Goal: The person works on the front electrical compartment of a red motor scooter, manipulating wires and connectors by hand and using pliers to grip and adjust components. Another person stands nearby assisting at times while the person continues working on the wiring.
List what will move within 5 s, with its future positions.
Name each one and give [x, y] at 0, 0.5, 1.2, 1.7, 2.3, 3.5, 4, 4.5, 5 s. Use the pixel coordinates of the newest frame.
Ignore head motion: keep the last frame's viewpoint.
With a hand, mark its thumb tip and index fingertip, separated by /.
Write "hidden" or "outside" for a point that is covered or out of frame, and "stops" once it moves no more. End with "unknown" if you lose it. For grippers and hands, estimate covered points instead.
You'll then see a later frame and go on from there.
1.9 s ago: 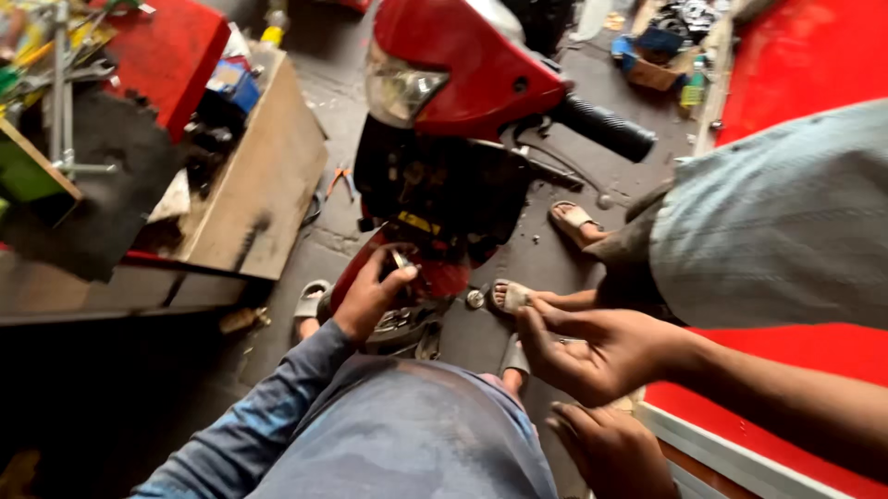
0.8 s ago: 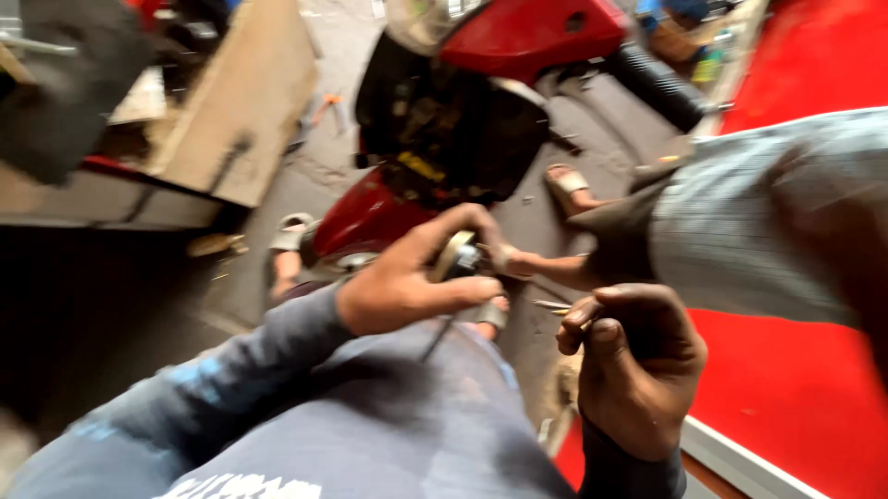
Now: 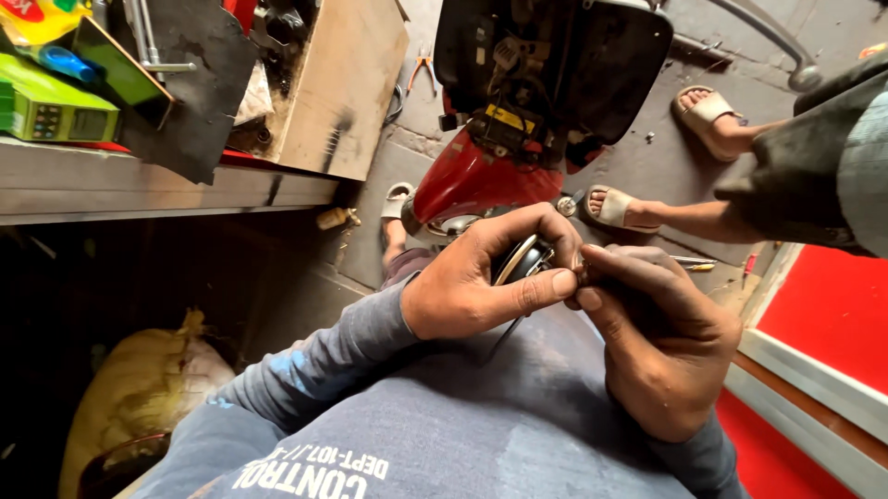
round black horn with metal bracket: [524, 263] [526, 263] [443, 202] [208, 101] outside outside hidden hidden hidden
small metal bolt: [581, 269] [600, 276] hidden hidden hidden hidden hidden hidden [538, 117]
left hand: [567, 288]/[560, 274] [547, 294]/[572, 253] [464, 208]/[449, 189] [240, 104]/[193, 80] outside [524, 134]/[529, 119] [524, 123]/[522, 115] [527, 124]/[525, 120] [530, 120]/[530, 110]
right hand: [584, 296]/[595, 252] [599, 288]/[617, 262] [546, 225]/[539, 214] [558, 132]/[569, 128] [574, 171]/[574, 161] [555, 153]/[556, 147] [552, 127]/[549, 121] [551, 124]/[547, 118] [547, 119]/[543, 112]

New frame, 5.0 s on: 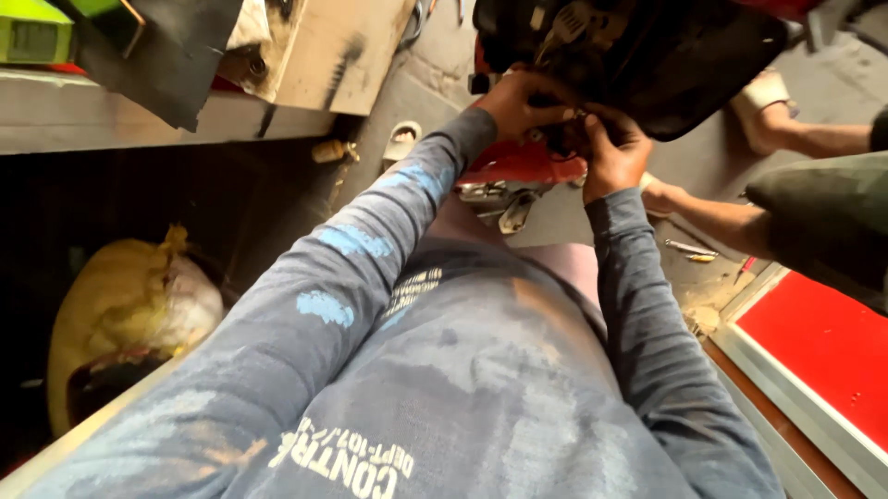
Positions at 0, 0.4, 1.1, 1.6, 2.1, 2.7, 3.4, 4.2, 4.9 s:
small metal bolt: [580, 114] [580, 103] [587, 102] [586, 101] [589, 95] hidden hidden hidden hidden
left hand: [572, 117]/[574, 103] [568, 107]/[574, 96] [574, 104]/[575, 98] [571, 104]/[573, 97] [571, 99]/[575, 91] [577, 87]/[580, 83] [570, 90]/[574, 81] [560, 99]/[564, 86] [557, 92]/[562, 82]
right hand: [590, 118]/[588, 109] [590, 107]/[591, 99] [598, 104]/[599, 94] [592, 106]/[592, 94] [599, 98]/[597, 91] [609, 89]/[601, 86] [608, 98]/[612, 80] [593, 121]/[586, 128] [583, 101]/[576, 116]

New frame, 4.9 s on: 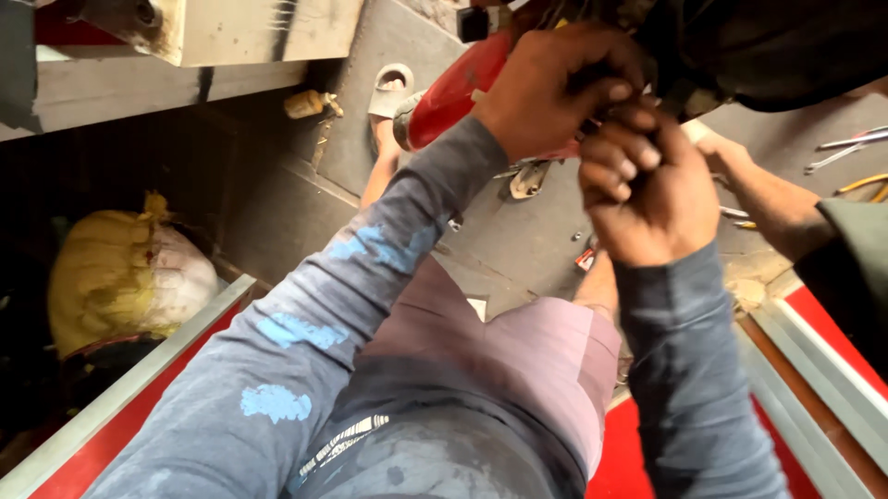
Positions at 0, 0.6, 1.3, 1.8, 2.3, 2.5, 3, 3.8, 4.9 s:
left hand: [615, 90]/[627, 77] [583, 86]/[597, 52] [532, 76]/[537, 63] [566, 52]/[574, 38] [636, 72]/[636, 54] [637, 76]/[637, 62] [640, 64]/[645, 42] [619, 36]/[612, 30] [645, 23]/outside
right hand: [656, 110]/[640, 131] [592, 117]/[584, 87] unknown

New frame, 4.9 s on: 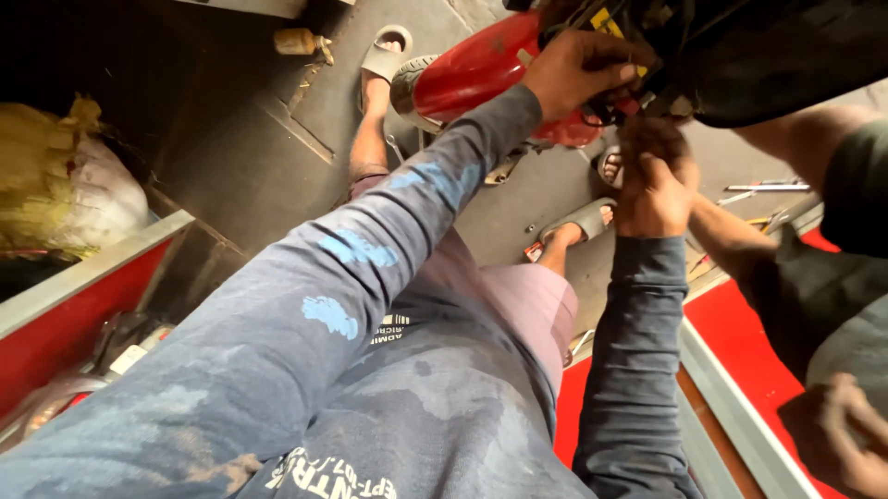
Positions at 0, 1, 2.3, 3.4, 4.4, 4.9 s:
left hand: [632, 73]/[651, 56] [636, 79]/[645, 66] [644, 71]/[651, 59] [644, 78]/[652, 62] [627, 82]/[641, 96] [629, 134]/[647, 130]
right hand: [643, 150]/[655, 122] [672, 108]/[657, 115] [671, 100]/[656, 117] [624, 151]/[616, 131] [694, 109]/[696, 102] [695, 114]/[698, 109]

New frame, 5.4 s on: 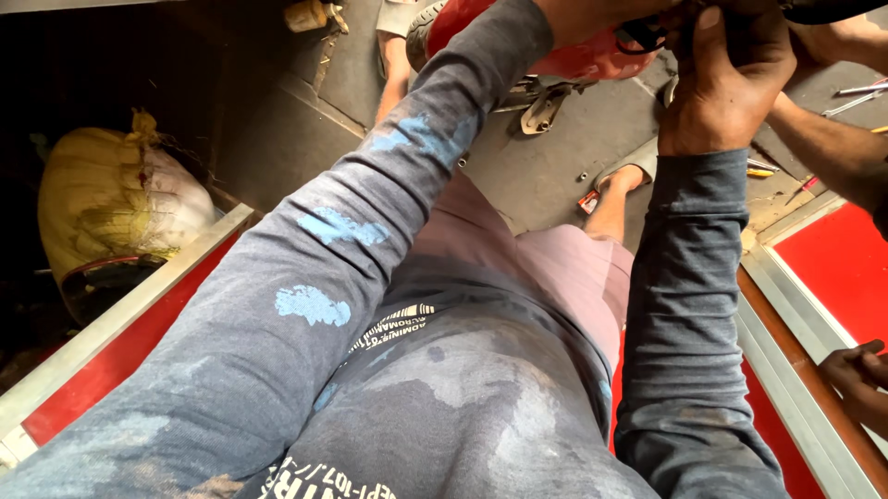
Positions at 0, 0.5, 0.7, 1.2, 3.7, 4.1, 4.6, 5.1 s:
left hand: [653, 13]/[671, 29] [647, 3]/[663, 28] [644, 24]/[656, 43] [643, 39]/[650, 58] outside outside outside outside
right hand: [712, 6]/outside [713, 4]/[715, 1] [711, 3]/[716, 2] outside/[713, 5] [667, 18]/[681, 9] [629, 18]/[637, 9] outside outside

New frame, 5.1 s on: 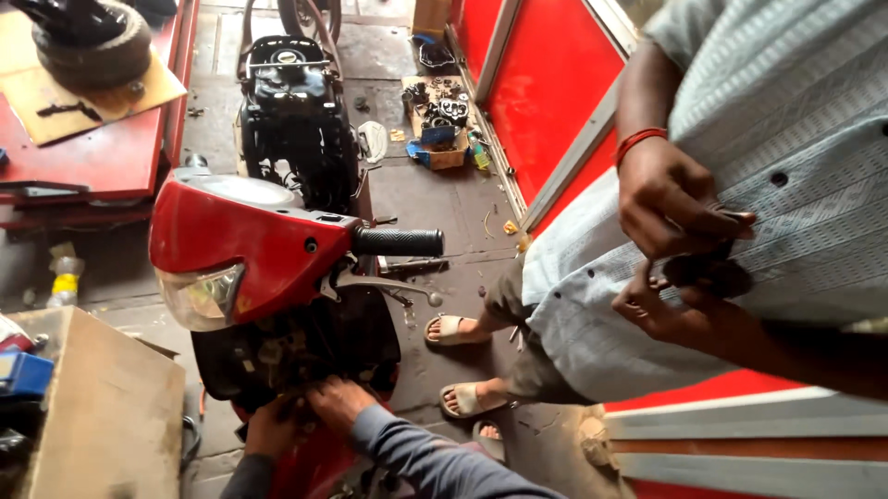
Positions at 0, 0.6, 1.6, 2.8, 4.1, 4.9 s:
left hand: [301, 402]/[303, 397] [317, 420]/[313, 396] [330, 397]/[328, 385] [325, 391]/[322, 384] [333, 389]/[330, 381] [334, 380]/[331, 375]
right hand: [320, 411]/[313, 396] [324, 410]/[318, 414] [351, 384]/[352, 398] [336, 408]/[346, 397] [344, 394]/[346, 393] [342, 390]/[347, 381]

